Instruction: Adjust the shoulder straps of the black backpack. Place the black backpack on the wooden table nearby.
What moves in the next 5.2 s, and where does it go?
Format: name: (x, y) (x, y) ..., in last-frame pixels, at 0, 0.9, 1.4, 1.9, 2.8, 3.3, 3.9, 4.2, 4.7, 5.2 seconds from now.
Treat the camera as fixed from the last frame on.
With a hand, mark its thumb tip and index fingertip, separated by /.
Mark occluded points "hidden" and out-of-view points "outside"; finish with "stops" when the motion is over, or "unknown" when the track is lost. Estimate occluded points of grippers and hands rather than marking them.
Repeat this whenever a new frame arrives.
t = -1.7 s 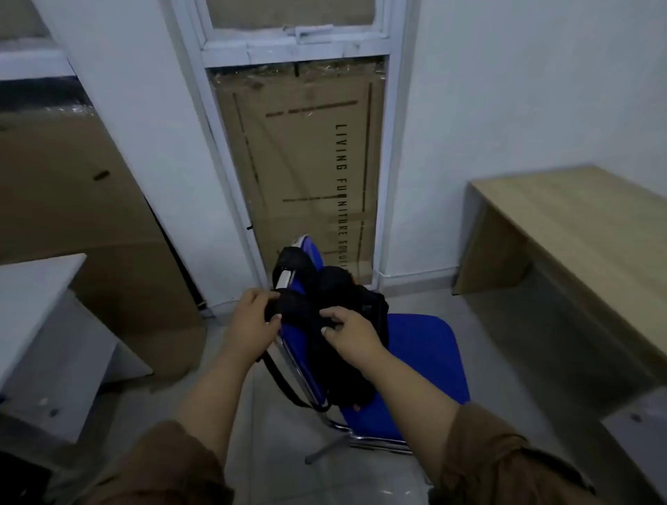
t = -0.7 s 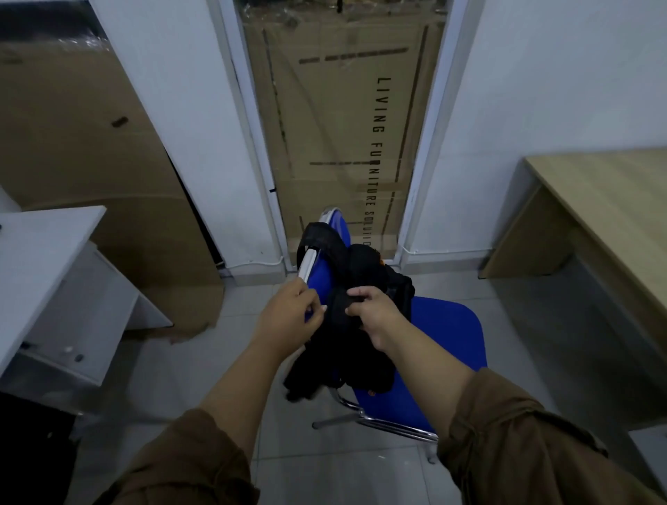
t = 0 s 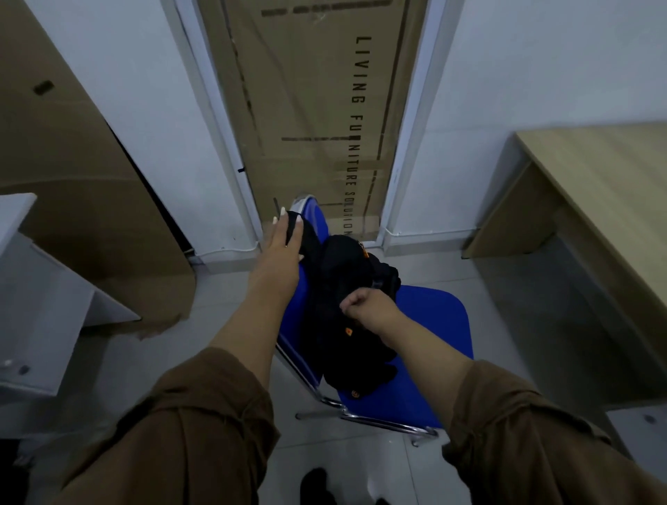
black backpack: (349, 312) (349, 308) (368, 316) (406, 324) (660, 453) outside outside outside outside outside
left hand: (294, 253)/(295, 216) (313, 209)/(324, 189) (362, 246)/(379, 238) (456, 271)/(413, 237) outside outside outside outside outside outside
right hand: (343, 311)/(340, 310) (352, 242)/(348, 246) (394, 238)/(388, 242) (453, 216)/(430, 217) outside outside unknown

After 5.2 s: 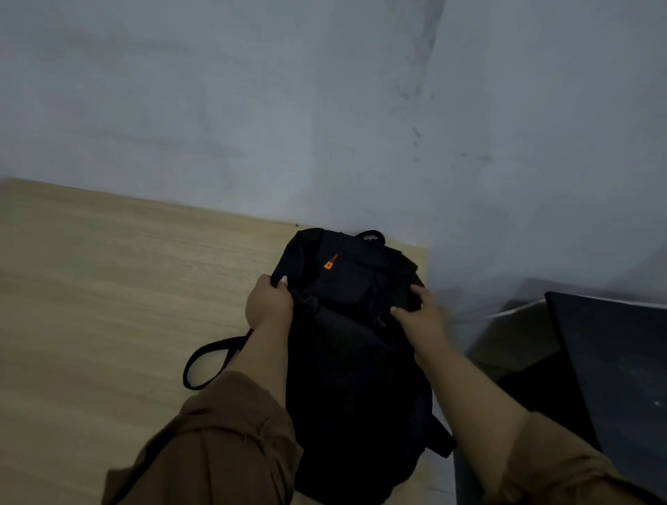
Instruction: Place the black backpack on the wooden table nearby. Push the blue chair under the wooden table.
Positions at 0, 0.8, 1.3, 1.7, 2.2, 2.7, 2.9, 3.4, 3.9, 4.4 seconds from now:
black backpack: (352, 359) (344, 357) (235, 429) stops
left hand: (281, 277)/(276, 290) (276, 319)/(282, 311) outside unknown
right hand: (386, 309)/(407, 286) (396, 319)/(393, 295) outside/(142, 494) outside unknown

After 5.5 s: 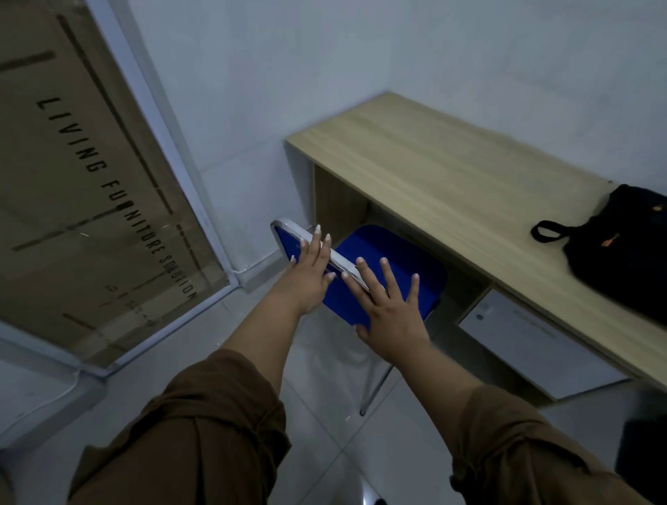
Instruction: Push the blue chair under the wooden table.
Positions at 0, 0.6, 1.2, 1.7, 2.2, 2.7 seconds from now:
blue chair: (360, 281) (370, 266) (371, 251) (380, 238) (376, 236) (388, 243)
left hand: (334, 272)/(327, 235) (357, 228)/(335, 203) (370, 209)/(335, 179) (399, 191)/(363, 165) (395, 191)/(361, 162) (415, 203)/(404, 198)
right hand: (352, 323)/(350, 270) (391, 276)/(383, 229) (392, 254)/(385, 206) (417, 235)/(413, 186) (417, 233)/(406, 187) (445, 241)/(458, 213)

